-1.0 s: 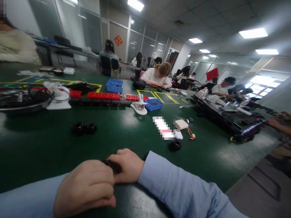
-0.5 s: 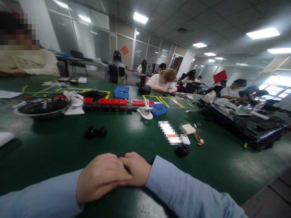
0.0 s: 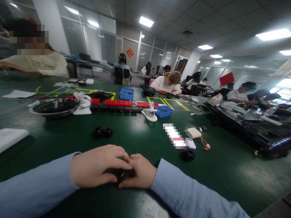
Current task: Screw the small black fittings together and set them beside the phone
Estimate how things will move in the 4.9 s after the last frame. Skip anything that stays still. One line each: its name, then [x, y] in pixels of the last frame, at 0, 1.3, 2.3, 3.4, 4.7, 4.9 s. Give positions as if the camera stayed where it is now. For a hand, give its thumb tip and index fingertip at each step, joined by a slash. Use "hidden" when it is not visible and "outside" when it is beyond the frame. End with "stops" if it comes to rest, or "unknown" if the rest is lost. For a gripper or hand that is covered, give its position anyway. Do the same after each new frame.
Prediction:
black threaded fitting with nut: [121, 174] [121, 171] [120, 181] [124, 165] [120, 182] [119, 183]
left hand: [115, 179]/[134, 172] [126, 180]/[117, 170] [113, 184]/[131, 179] [122, 174]/[119, 163] [112, 186]/[128, 183] [114, 186]/[126, 183]
right hand: [118, 191]/[118, 171] [118, 191]/[124, 171] [121, 198]/[119, 176] [119, 181]/[126, 166] [120, 200]/[119, 178] [120, 199]/[119, 177]

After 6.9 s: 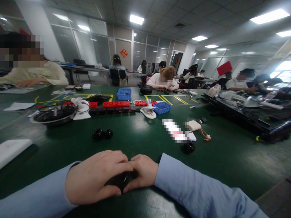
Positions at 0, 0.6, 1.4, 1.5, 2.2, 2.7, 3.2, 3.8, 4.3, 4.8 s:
black threaded fitting with nut: [122, 179] [119, 195] [122, 183] [122, 180] [123, 168] [122, 171] [120, 185] [122, 180] [125, 172] [125, 167]
left hand: [116, 188]/[133, 173] [110, 197]/[128, 193] [116, 196]/[124, 179] [118, 191]/[122, 176] [125, 175]/[118, 168] [122, 176]/[123, 161] [108, 183]/[126, 187] [118, 186]/[126, 176] [121, 180]/[122, 169] [127, 171]/[118, 168]
right hand: [123, 193]/[121, 172] [124, 211]/[118, 183] [121, 202]/[126, 178] [120, 198]/[127, 175] [120, 188]/[123, 167] [121, 191]/[124, 170] [122, 201]/[120, 175] [120, 197]/[125, 175] [120, 190]/[127, 170] [120, 187]/[122, 165]

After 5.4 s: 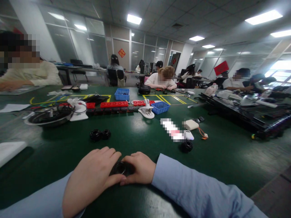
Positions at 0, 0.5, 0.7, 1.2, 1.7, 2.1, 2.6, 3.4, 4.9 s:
black threaded fitting with nut: [121, 170] [120, 178] [118, 187] [119, 195] [119, 184] [122, 176] [123, 168] [122, 165] [123, 165]
left hand: [120, 174]/[119, 163] [115, 182]/[134, 173] [111, 190]/[132, 185] [113, 199]/[127, 202] [115, 193]/[128, 181] [118, 183]/[125, 171] [121, 175]/[120, 165] [125, 171]/[119, 162] [98, 170]/[103, 172]
right hand: [119, 188]/[121, 166] [120, 194]/[118, 169] [120, 203]/[118, 178] [125, 207]/[124, 186] [120, 199]/[115, 175] [118, 192]/[123, 171] [118, 184]/[123, 166] [121, 181]/[121, 162] [119, 181]/[125, 156]

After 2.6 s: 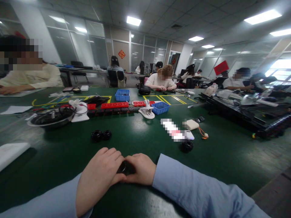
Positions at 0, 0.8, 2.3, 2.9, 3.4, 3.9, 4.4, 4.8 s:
black threaded fitting with nut: [124, 168] [123, 165] [124, 165] [131, 178] [202, 178] [197, 145] [205, 151] [207, 153]
left hand: [122, 174]/[121, 165] [126, 171]/[120, 162] [100, 170]/[105, 172] [104, 172]/[111, 164] [108, 175]/[115, 172] [175, 185]/[177, 180] [217, 168]/[196, 147] [207, 157]/[201, 153]
right hand: [119, 184]/[124, 166] [122, 181]/[122, 162] [120, 181]/[126, 156] [127, 184]/[126, 173] [204, 180]/[196, 170] [198, 143]/[195, 138] [208, 153]/[199, 144] [206, 153]/[209, 147]

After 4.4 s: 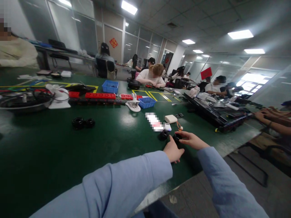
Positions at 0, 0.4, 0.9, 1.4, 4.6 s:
black threaded fitting with nut: [177, 139] [179, 141] [178, 141] [179, 141] [183, 148]
left hand: [183, 151]/[171, 136] [178, 144]/[174, 140] [179, 145]/[174, 141] [178, 144]/[175, 141] [185, 148]/[179, 150]
right hand: [179, 141]/[174, 133] [178, 140]/[181, 136] [184, 136]/[183, 130] [180, 144]/[174, 136] [189, 151]/[183, 149]

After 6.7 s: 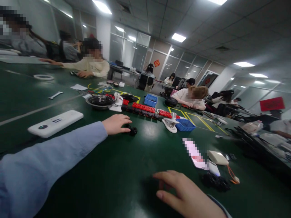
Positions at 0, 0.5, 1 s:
left hand: [130, 129]/[132, 122] [135, 124]/[136, 122] [134, 124]/[135, 120]
right hand: [157, 192]/[151, 178] [144, 159]/[138, 157] [142, 162]/[137, 161]

